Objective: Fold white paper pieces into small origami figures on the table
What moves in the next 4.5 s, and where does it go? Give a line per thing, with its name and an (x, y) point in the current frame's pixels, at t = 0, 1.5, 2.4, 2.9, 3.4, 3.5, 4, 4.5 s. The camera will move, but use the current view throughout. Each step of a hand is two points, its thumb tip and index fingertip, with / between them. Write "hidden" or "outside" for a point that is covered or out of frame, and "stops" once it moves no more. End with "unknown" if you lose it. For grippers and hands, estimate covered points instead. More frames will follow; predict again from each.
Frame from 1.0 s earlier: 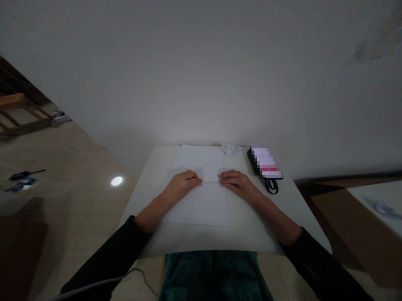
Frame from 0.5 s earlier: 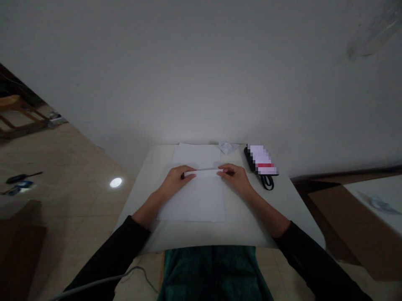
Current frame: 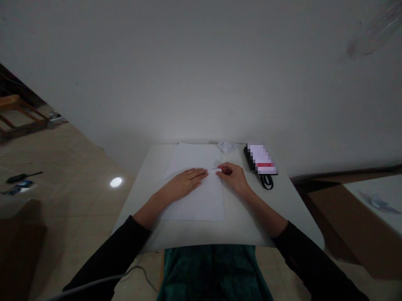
left hand: (200, 184)/(210, 176) (189, 203)/(191, 180) (203, 178)/(200, 162) (206, 176)/(204, 172) (211, 177)/(204, 178) (211, 177)/(205, 175) (212, 179)/(207, 177) (208, 177)/(207, 174)
right hand: (217, 173)/(218, 168) (224, 182)/(217, 180) (223, 179)/(218, 177) (225, 174)/(221, 170) (228, 173)/(224, 168) (226, 173)/(225, 168) (227, 174)/(227, 167) (232, 171)/(228, 168)

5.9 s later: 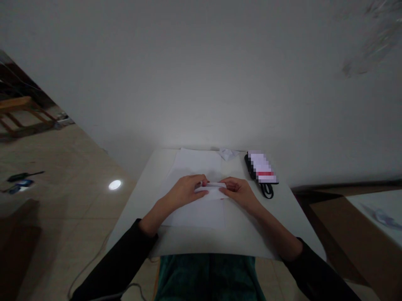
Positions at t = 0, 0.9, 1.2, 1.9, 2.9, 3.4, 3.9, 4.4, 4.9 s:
folded white origami paper: (212, 188) (209, 184) (211, 190) (207, 192) (213, 194) (210, 189) (212, 186) (212, 173) (207, 172)
left hand: (208, 192)/(209, 187) (209, 189)/(203, 190) (210, 194)/(201, 195) (211, 196)/(198, 197) (216, 189)/(215, 192) (214, 188)/(213, 187) (215, 189)/(215, 187) (220, 184)/(217, 178) (217, 180)/(211, 185)
right hand: (219, 191)/(218, 185) (225, 182)/(224, 188) (223, 188)/(220, 191) (218, 202)/(218, 200) (218, 191)/(218, 188) (218, 194)/(213, 194) (220, 187)/(225, 186) (234, 175)/(243, 182) (222, 190)/(227, 185)

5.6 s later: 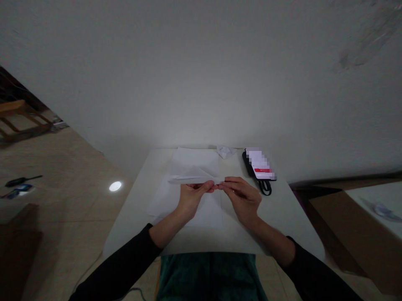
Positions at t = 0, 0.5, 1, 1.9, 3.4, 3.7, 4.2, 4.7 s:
folded white origami paper: (197, 176) (193, 179) (193, 176) (195, 175) (206, 169) (208, 170) (209, 168) (211, 167)
left hand: (214, 181)/(212, 181) (213, 181)/(210, 178) (214, 182)/(211, 181) (213, 182)/(212, 180) (191, 174)/(189, 172) (194, 180)/(189, 178) (196, 171)/(189, 172) (193, 170)/(192, 169)
right hand: (222, 187)/(222, 185) (218, 183)/(216, 177) (218, 183)/(215, 178) (214, 183)/(215, 183) (225, 178)/(226, 179) (230, 177)/(231, 178) (229, 180)/(230, 180) (231, 175)/(233, 174)

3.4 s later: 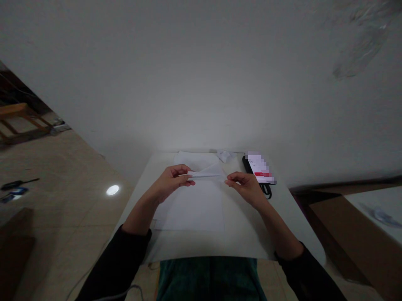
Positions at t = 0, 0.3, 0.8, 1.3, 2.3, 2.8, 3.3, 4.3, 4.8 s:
left hand: (193, 177)/(191, 176) (196, 184)/(191, 181) (198, 175)/(191, 175) (195, 174)/(194, 173) (199, 179)/(197, 173) (199, 179)/(197, 176) (199, 185)/(197, 187) stops
right hand: (226, 182)/(227, 182) (231, 181)/(233, 182) (231, 184)/(231, 183) (233, 179)/(234, 178) (232, 180)/(231, 178) (231, 180)/(231, 179) stops

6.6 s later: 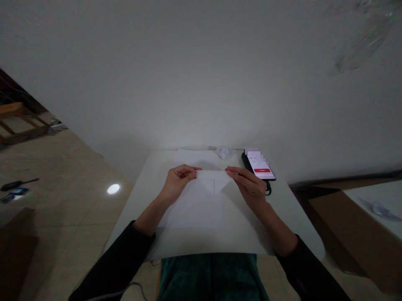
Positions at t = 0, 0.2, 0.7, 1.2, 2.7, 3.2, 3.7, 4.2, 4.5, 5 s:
folded white origami paper: (212, 180) (211, 180) (210, 182) (211, 179) (210, 180) (206, 182) (204, 186) stops
left hand: (197, 173)/(195, 174) (197, 174)/(196, 171) (197, 173)/(196, 172) (198, 177)/(199, 170) (199, 173)/(196, 169) (195, 170)/(193, 173) (198, 170)/(191, 175) (203, 177)/(203, 194) (201, 173)/(208, 175) (196, 169)/(204, 177)
right hand: (233, 179)/(227, 172) (233, 181)/(226, 173) (232, 182)/(226, 175) (232, 180)/(226, 173) (224, 179)/(224, 173) (219, 184)/(218, 182) (216, 188)/(217, 187) (217, 188)/(220, 187) (217, 190)/(217, 189) (216, 190)/(214, 191)

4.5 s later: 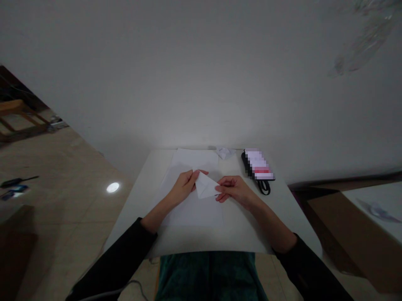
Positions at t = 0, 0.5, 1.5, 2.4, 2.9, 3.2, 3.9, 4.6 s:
folded white origami paper: (205, 186) (204, 186) (206, 176) (206, 178) (205, 178) (204, 179) (205, 178) (209, 179)
left hand: (201, 172)/(208, 174) (196, 168)/(203, 176) (211, 187)/(200, 159) (201, 184)/(206, 168) (204, 183)/(210, 170) (209, 191)/(210, 168) (212, 195)/(213, 172) (208, 190)/(210, 175)
right hand: (217, 189)/(216, 188) (216, 188)/(213, 190) (214, 184)/(212, 187) (213, 187)/(214, 183) (213, 186)/(211, 180) (213, 189)/(211, 181) (216, 184)/(210, 177) (219, 182)/(211, 183)

